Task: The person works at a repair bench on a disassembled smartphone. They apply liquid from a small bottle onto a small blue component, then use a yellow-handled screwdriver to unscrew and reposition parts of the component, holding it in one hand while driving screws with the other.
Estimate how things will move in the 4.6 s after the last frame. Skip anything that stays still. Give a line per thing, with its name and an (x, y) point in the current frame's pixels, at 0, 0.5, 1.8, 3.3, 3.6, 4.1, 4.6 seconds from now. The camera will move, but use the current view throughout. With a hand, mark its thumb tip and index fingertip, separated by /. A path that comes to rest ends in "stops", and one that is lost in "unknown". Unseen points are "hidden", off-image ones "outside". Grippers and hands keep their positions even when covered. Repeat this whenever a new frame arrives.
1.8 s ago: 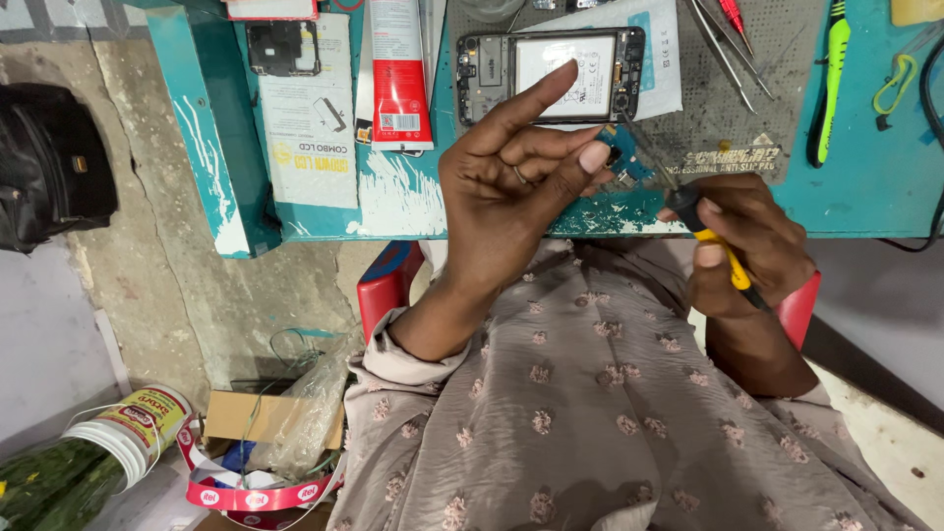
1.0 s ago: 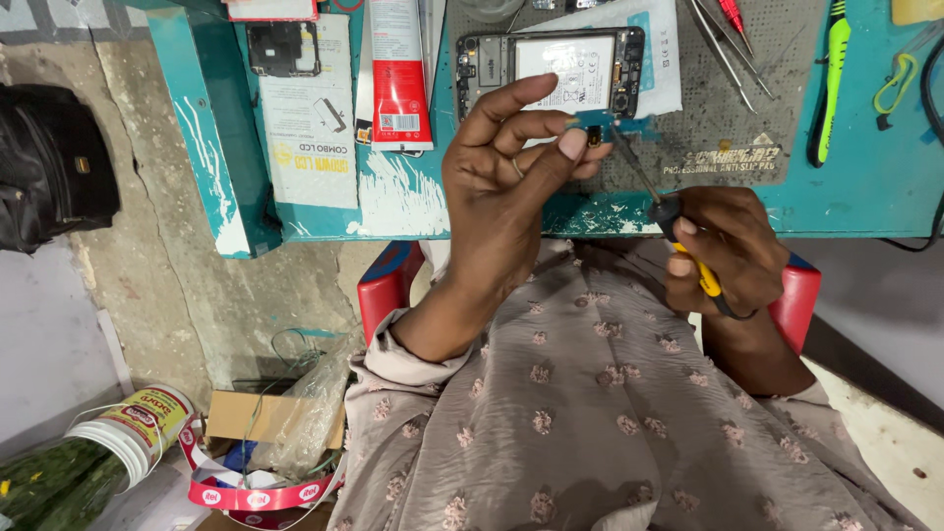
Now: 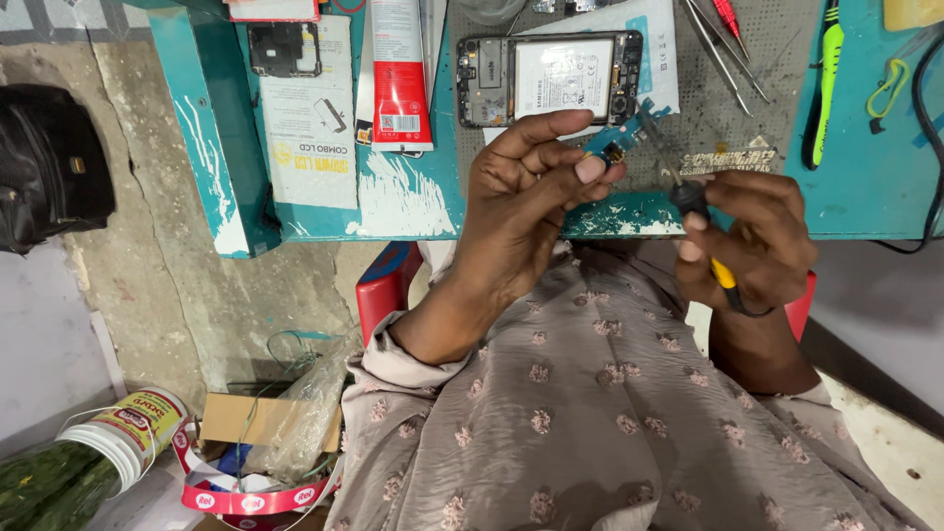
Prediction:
small blue circuit board: (622, 134) (624, 131) (623, 128) (626, 162) (623, 153) (613, 151) (590, 127)
yellow-and-black-handled tool: (690, 202) (682, 206) (686, 196) (713, 113) (713, 108) (690, 130) (708, 134)
left hand: (581, 170)/(582, 126) (585, 171)/(578, 125) (590, 168)/(571, 129) (608, 173)/(598, 128) (607, 168)/(608, 143) (592, 163)/(593, 132) (572, 138)/(569, 120)
right hand: (680, 228)/(687, 223) (671, 239)/(679, 232) (681, 225)/(692, 208) (647, 174)/(700, 137) (646, 170)/(699, 132) (634, 179)/(674, 152) (664, 179)/(684, 153)

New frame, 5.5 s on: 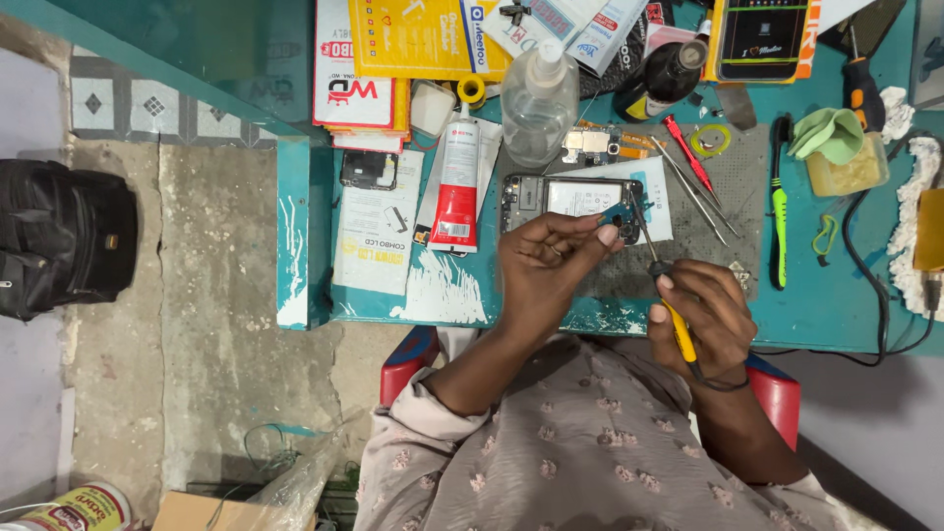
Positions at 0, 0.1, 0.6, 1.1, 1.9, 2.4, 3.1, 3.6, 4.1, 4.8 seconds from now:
small blue circuit board: (622, 214) (622, 215) (616, 205) (612, 204) (614, 226) (616, 233) (581, 228) (558, 220) (630, 245) (627, 249)
yellow-and-black-handled tool: (661, 274) (661, 275) (661, 278) (658, 291) (659, 298) (668, 296) (726, 286) (759, 288) (675, 303) (661, 301)
left hand: (603, 236)/(599, 226) (607, 236)/(600, 226) (596, 233)/(592, 223) (587, 237)/(583, 226) (589, 251)/(586, 240) (585, 253)/(580, 242) (578, 228)/(581, 202) (556, 252)/(545, 213) (611, 275)/(602, 256) (617, 280)/(605, 239)
right hand: (653, 297)/(663, 278) (653, 298)/(660, 279) (652, 301)/(654, 289) (655, 314)/(661, 297) (653, 325)/(660, 303) (658, 322)/(667, 297) (721, 337)/(741, 286) (753, 344)/(780, 290) (658, 345)/(679, 308) (654, 329)/(662, 304)

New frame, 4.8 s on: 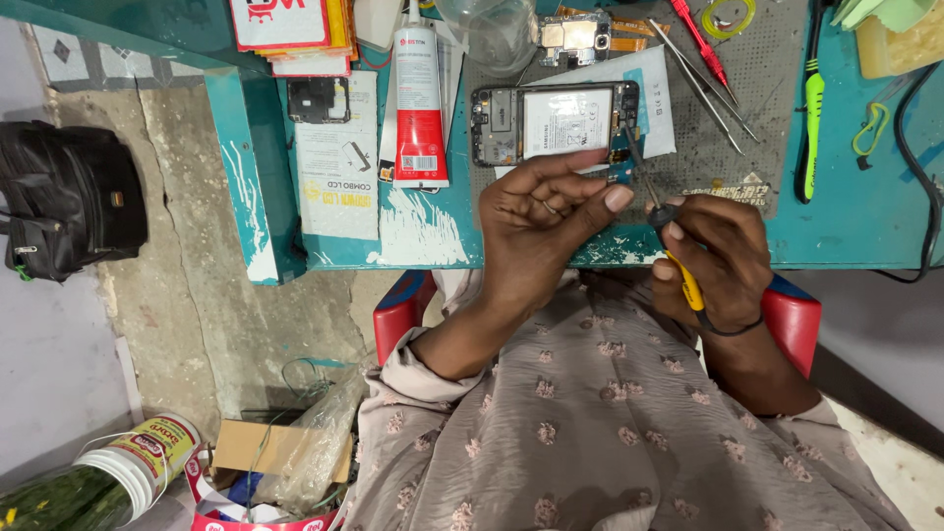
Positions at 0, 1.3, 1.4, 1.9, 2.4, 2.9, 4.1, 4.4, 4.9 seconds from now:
small blue circuit board: (625, 164) (636, 153) (641, 155) (651, 177) (623, 169) (662, 195) (619, 157) (627, 163) (629, 162)
yellow-and-black-handled tool: (664, 221) (681, 226) (681, 234) (704, 232) (759, 221) (739, 152) (738, 208) (695, 224) (682, 217)
left hand: (614, 201)/(600, 155) (606, 188)/(608, 157) (608, 194)/(611, 157) (621, 206)/(573, 108) (604, 192)/(540, 107) (632, 206)/(623, 167) (597, 188)/(581, 129) (595, 188)/(597, 157) (600, 200)/(603, 167)
right hand: (655, 253)/(664, 225) (671, 258)/(682, 236) (670, 264)/(680, 245) (729, 265)/(713, 231) (830, 240)/(779, 203) (696, 196)/(754, 162) (765, 259)/(765, 196) (701, 259)/(710, 218) (666, 247)/(678, 227)

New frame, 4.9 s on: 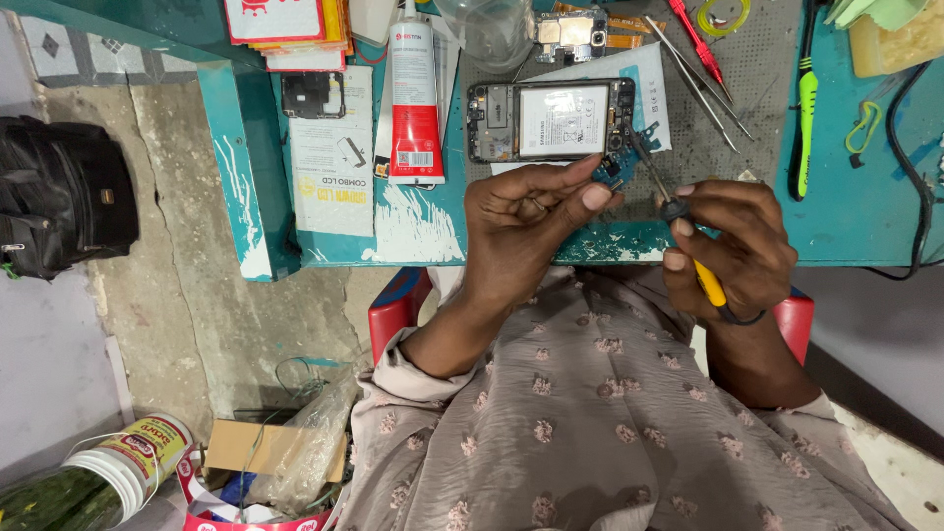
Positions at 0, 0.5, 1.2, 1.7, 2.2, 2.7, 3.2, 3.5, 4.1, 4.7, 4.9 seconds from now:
yellow-and-black-handled tool: (677, 214) (664, 223) (656, 214) (656, 214) (678, 218) (687, 204) (686, 204) (688, 204) (689, 205) (672, 205) (660, 212)
left hand: (595, 197)/(598, 164) (590, 193)/(593, 167) (584, 180)/(584, 156) (586, 182)/(585, 159) (578, 183)/(579, 163) (582, 186)/(583, 165) (586, 184)/(587, 164) stops
right hand: (661, 244)/(672, 224) (648, 252)/(659, 239) (644, 231)/(645, 222) (644, 235)/(647, 224) (660, 239)/(671, 227) (673, 235)/(689, 217) (674, 239)/(687, 216) (674, 239)/(690, 215) (675, 242)/(690, 218) (657, 239)/(674, 220) (650, 236)/(662, 221)

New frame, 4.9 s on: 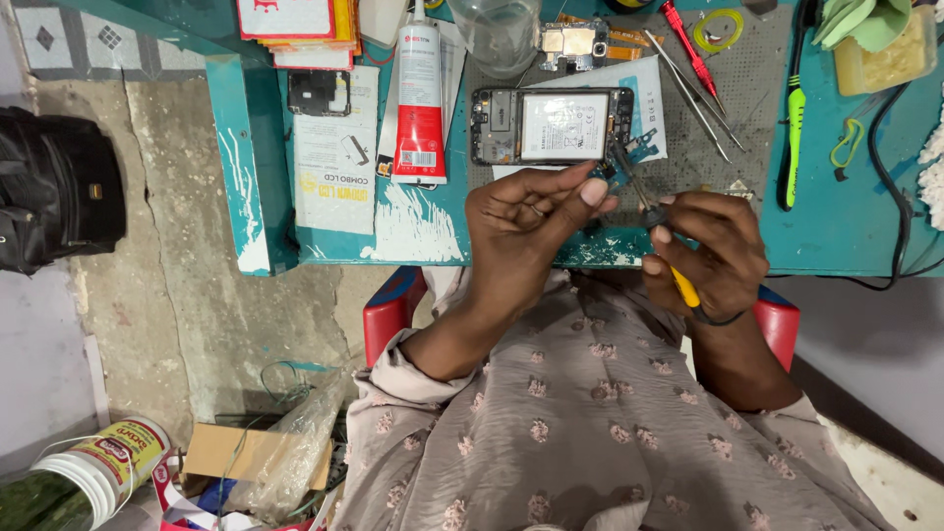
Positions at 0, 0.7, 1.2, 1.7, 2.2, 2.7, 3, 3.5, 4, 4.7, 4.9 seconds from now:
small blue circuit board: (622, 159) (624, 157) (619, 157) (618, 157) (620, 157) (626, 157) (623, 159) (609, 170) (631, 163) (629, 177) (628, 177)
yellow-and-black-handled tool: (655, 220) (655, 223) (673, 211) (668, 214) (659, 226) (660, 231) (659, 227) (738, 220) (724, 232) (694, 234) (693, 232)
left hand: (588, 192)/(588, 172) (589, 193)/(589, 172) (584, 192)/(583, 171) (584, 192)/(583, 171) (584, 194)/(585, 170) (590, 191)/(590, 170) (588, 195)/(588, 174) (575, 181)/(579, 154) (588, 173)/(587, 146) (584, 183)/(564, 144) (583, 183)/(562, 151)
right hand: (645, 243)/(657, 228) (640, 243)/(648, 241) (662, 237)/(679, 220) (654, 242)/(668, 224) (643, 257)/(656, 239) (645, 259)/(660, 241) (645, 258)/(664, 239) (734, 255)/(749, 210) (742, 264)/(742, 222) (709, 262)/(713, 227) (707, 261)/(712, 226)

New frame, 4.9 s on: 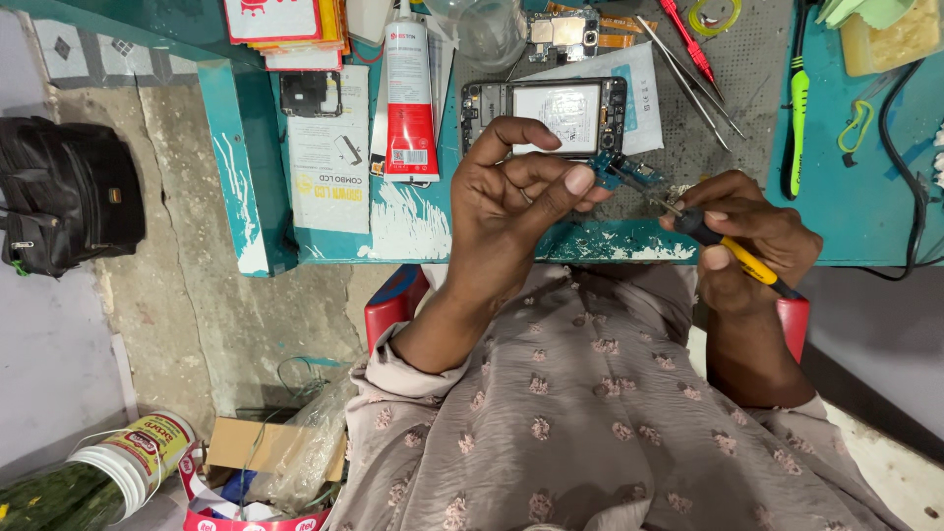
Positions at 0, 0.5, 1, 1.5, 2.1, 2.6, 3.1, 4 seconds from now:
small blue circuit board: (622, 168) (622, 171) (641, 193) (641, 182) (627, 176) (624, 157) stops
yellow-and-black-handled tool: (695, 223) (709, 229) (714, 147) (707, 150) (719, 151) (685, 233) (667, 232) (663, 233)
left hand: (577, 176)/(556, 144) (577, 176)/(550, 147) (615, 202)/(582, 173) (619, 198)/(601, 146) (614, 194)/(607, 177) (601, 185)/(601, 161) stops
right hand: (709, 252)/(714, 216) (734, 251)/(734, 208) (662, 198)/(718, 150) (661, 201)/(710, 160) (695, 207)/(730, 155) (671, 255)/(696, 225) (650, 263)/(673, 229) (648, 261)/(671, 224)

